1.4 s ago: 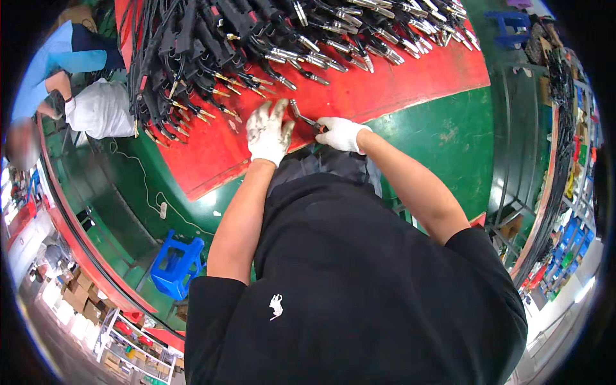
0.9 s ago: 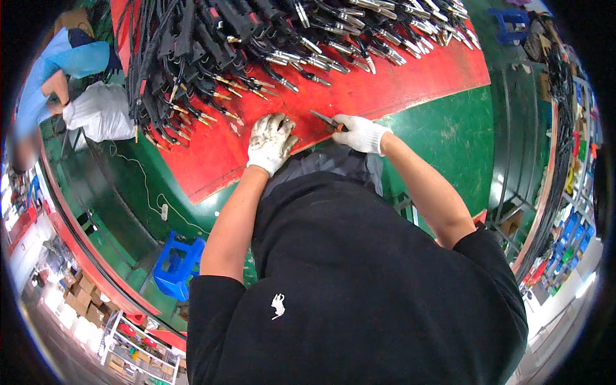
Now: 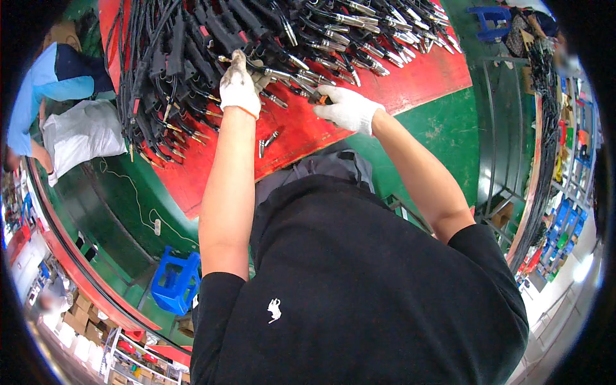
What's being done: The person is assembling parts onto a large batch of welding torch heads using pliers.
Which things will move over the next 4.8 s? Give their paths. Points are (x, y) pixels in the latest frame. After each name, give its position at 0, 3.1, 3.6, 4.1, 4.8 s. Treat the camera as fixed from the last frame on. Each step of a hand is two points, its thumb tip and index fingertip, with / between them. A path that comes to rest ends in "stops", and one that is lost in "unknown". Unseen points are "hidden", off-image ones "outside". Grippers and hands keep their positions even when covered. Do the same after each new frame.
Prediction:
orange-handled needle-nose pliers: (314, 93) (362, 71) (385, 97) (348, 115) (319, 145)
silver torch nozzle: (277, 74) (332, 49) (371, 64) (322, 97) (282, 133)
black welding torch: (226, 38) (267, 12) (159, 4) (172, 79) hidden
left hand: (239, 53)/(251, 57) (259, 12)/(273, 20) outside/(183, 16) (178, 78)/(174, 93) (281, 134)/(266, 131)
right hand: (318, 110)/(318, 100) (359, 91)/(360, 90) (381, 118)/(381, 116) (356, 134)/(353, 130) (331, 153)/(329, 146)

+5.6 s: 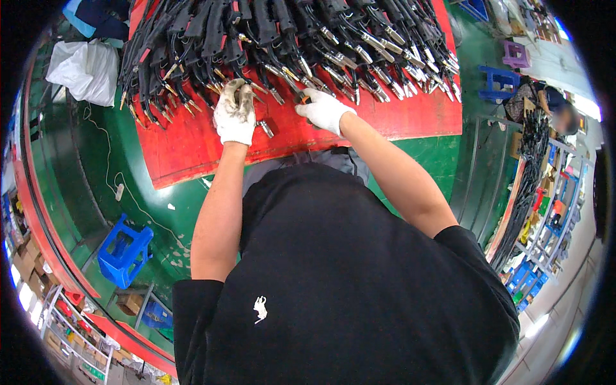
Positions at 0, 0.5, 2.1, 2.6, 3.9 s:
orange-handled needle-nose pliers: (301, 95) (298, 92) (346, 128) (309, 141) (292, 121)
silver torch nozzle: hidden hidden (332, 104) (290, 125) (271, 95)
left hand: (249, 87)/(245, 81) (252, 80)/(250, 75) (242, 60)/(238, 48) (223, 84)/(227, 82) (241, 122)/(232, 117)
right hand: (300, 109)/(305, 101) (298, 105)/(302, 98) (343, 149)/(344, 138) (313, 156)/(313, 147) (292, 134)/(293, 128)

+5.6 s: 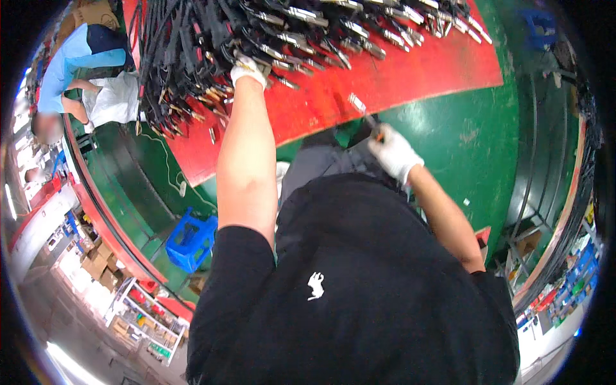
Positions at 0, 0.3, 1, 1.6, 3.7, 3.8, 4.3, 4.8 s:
orange-handled needle-nose pliers: (375, 128) (377, 124) (300, 123) (300, 95) (348, 112) (363, 108) (315, 127) (326, 105)
silver torch nozzle: (357, 103) (357, 99) (245, 122) (239, 111) stops
silver torch nozzle: hidden hidden (271, 80) (271, 80) (328, 89) (344, 84) (284, 117) (244, 127)
left hand: (283, 53)/(283, 51) (268, 76)/(264, 79) (255, 121)/(258, 120) (256, 105)/(259, 104) (274, 56)/(269, 45) (266, 61)/(260, 58) (290, 113)/(296, 116) (243, 129)/(238, 127)
right hand: (385, 145)/(389, 141) (376, 138)/(379, 127) (309, 134)/(310, 123) (300, 110)/(306, 106) (351, 121)/(355, 116) (362, 120)/(367, 115) (319, 139)/(323, 129) (327, 119)/(331, 112)

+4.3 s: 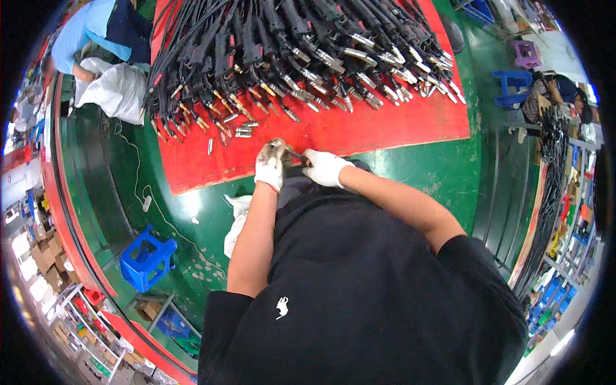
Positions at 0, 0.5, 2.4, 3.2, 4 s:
orange-handled needle-nose pliers: (304, 160) (315, 142) (321, 130) (312, 157) (329, 146)
silver torch nozzle: (278, 145) (234, 150) (241, 138) hidden hidden
silver torch nozzle: (291, 115) (291, 115) hidden (288, 144) (231, 143)
left hand: (281, 144)/(285, 148) (232, 152)/(227, 149) (299, 106)/(289, 107) (279, 136)/(285, 137) (230, 145)/(229, 146)
right hand: (308, 171)/(311, 163) (315, 154)/(318, 149) (326, 144)/(328, 141) (317, 169)/(317, 160) (326, 157)/(328, 152)

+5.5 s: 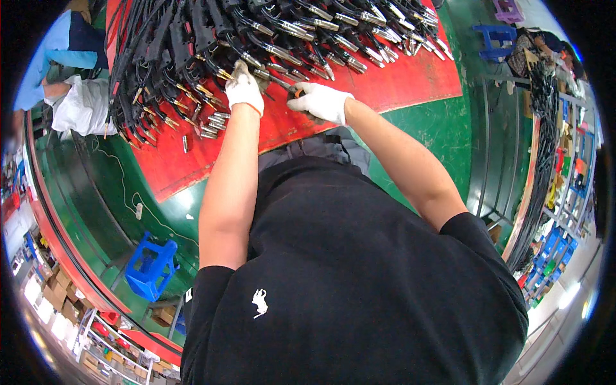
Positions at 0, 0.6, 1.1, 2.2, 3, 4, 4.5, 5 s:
orange-handled needle-nose pliers: (293, 90) (312, 89) (383, 124) (243, 144) (254, 144) (295, 91) (269, 81) (246, 81)
silver torch nozzle: (262, 74) (315, 86) (356, 99) (210, 136) (202, 142) hidden hidden hidden
silver torch nozzle: hidden hidden hidden hidden hidden (245, 62) (245, 62) (225, 65)
left hand: (242, 62)/(253, 61) (268, 70)/(257, 62) (230, 70)/(235, 65) (215, 141)/(221, 141) (210, 145)/(209, 147) (228, 41)/(222, 41) (197, 23)/(212, 29) (199, 23)/(208, 35)
right hand: (292, 106)/(291, 102) (318, 95)/(322, 90) (379, 136)/(380, 128) (254, 154)/(253, 148) (265, 151)/(260, 145) (292, 102)/(296, 93) (265, 95)/(270, 85) (240, 98)/(242, 94)

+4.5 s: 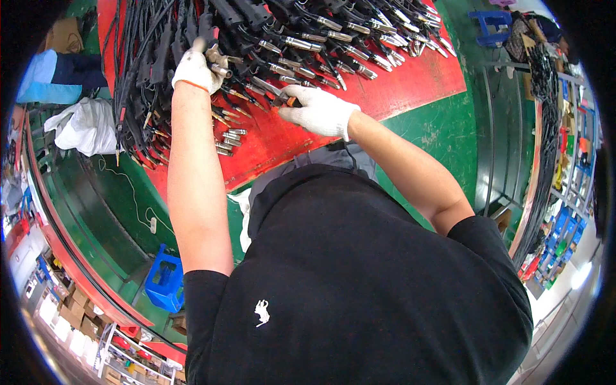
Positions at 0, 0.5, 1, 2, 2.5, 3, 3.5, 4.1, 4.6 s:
orange-handled needle-nose pliers: (284, 97) (262, 99) (251, 103) (327, 110) (255, 159) (263, 153) (277, 145) (262, 68) (261, 65)
silver torch nozzle: (260, 83) (238, 84) (227, 86) (308, 78) (228, 152) (223, 151) stops
silver torch nozzle: hidden hidden hidden hidden hidden (247, 154) (251, 138) stops
black welding torch with red trigger: (207, 31) (208, 29) (202, 29) (201, 20) (193, 36) (201, 39) (202, 39) stops
left hand: (200, 39)/(217, 45) (201, 38)/(211, 50) (195, 39)/(210, 52) (183, 30)/(184, 50) (192, 51)/(196, 61) (204, 59)/(205, 64) (207, 58)/(208, 63) stops
right hand: (283, 113)/(284, 100) (259, 118)/(259, 112) (246, 120)/(248, 118) (318, 129)/(317, 124) (269, 166)/(267, 164) (280, 160)/(280, 158) (291, 152)/(290, 148) (270, 84)/(278, 86) (268, 79)/(282, 86)

